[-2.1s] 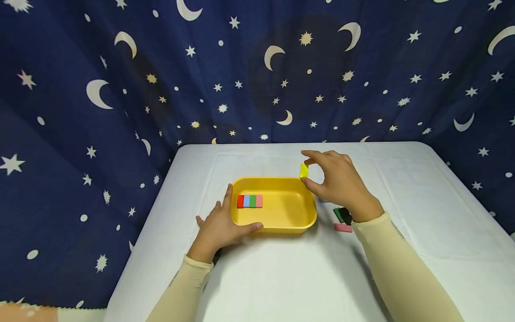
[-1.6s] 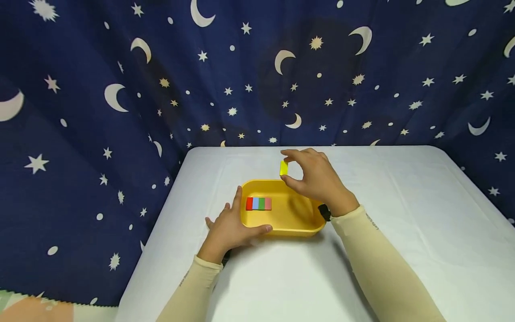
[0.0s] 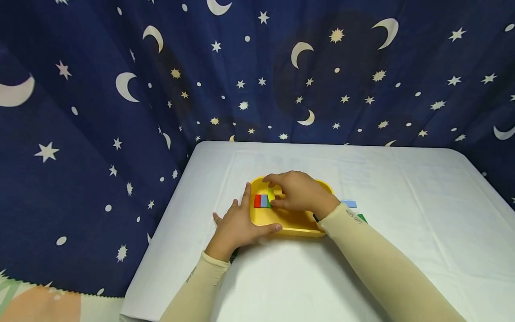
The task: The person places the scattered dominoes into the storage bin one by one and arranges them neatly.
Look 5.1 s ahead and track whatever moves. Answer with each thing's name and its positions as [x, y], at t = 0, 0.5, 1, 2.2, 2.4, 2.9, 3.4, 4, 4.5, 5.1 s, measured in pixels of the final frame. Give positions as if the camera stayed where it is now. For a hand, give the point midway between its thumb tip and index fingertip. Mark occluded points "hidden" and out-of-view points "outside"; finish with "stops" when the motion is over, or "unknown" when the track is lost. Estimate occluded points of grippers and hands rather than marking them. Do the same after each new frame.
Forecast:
yellow domino: [271, 196] [279, 196] [283, 200] stops
right hand: [278, 192] [284, 196] [290, 198] [286, 200] [281, 193] [282, 189] [311, 176] [356, 181] [364, 193] [379, 200]

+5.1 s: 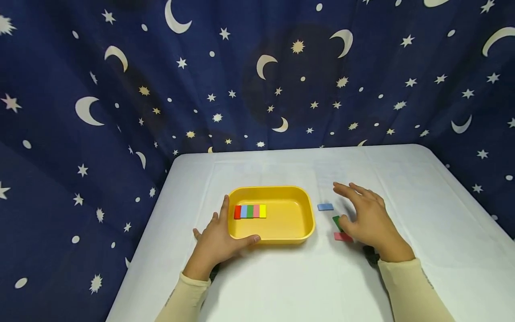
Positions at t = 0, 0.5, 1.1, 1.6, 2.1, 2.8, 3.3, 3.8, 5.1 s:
dark green domino: [338, 223] [338, 223] [338, 223] [338, 223] [338, 221] [337, 221] [336, 219] [335, 214] [311, 187]
right hand: [348, 201] [347, 211] [350, 215] [349, 216] [347, 216] [347, 215] [345, 214] [345, 210] [321, 182]

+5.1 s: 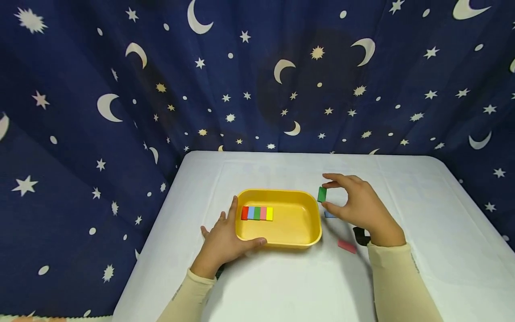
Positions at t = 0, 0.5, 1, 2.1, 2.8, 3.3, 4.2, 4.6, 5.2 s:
dark green domino: [322, 194] [303, 191] [284, 185] [266, 204] [276, 214] stops
right hand: [332, 190] [313, 186] [294, 182] [274, 200] [281, 210] stops

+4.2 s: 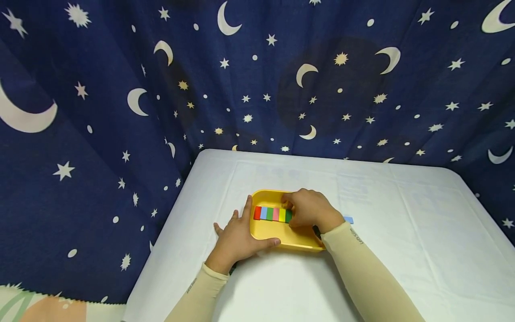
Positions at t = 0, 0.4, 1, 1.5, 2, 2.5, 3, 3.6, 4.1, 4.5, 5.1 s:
right hand: [296, 214] [294, 215] [296, 213] [307, 204] [343, 208] [360, 205] [355, 212] [355, 222] [352, 224] [353, 223] [352, 227]

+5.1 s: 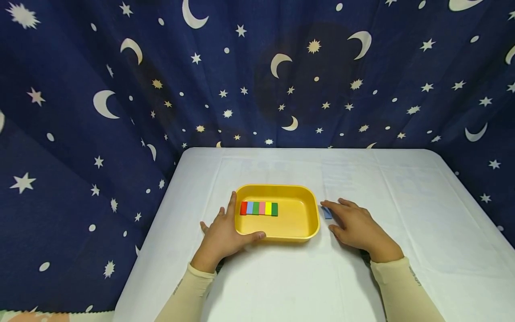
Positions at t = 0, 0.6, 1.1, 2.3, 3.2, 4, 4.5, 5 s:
light blue domino: [327, 213] [327, 214] [327, 214] [323, 203] [289, 176] [269, 178] [265, 201] [278, 208]
right hand: [335, 215] [338, 213] [337, 214] [332, 201] [297, 176] [277, 180] [273, 197] [286, 204]

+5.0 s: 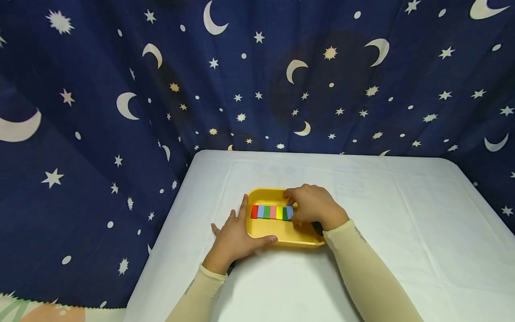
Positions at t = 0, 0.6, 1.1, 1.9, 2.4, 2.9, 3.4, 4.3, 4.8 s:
right hand: [298, 209] [301, 211] [302, 212] [302, 211] [301, 212] [295, 208] [305, 204] [361, 222] [372, 223]

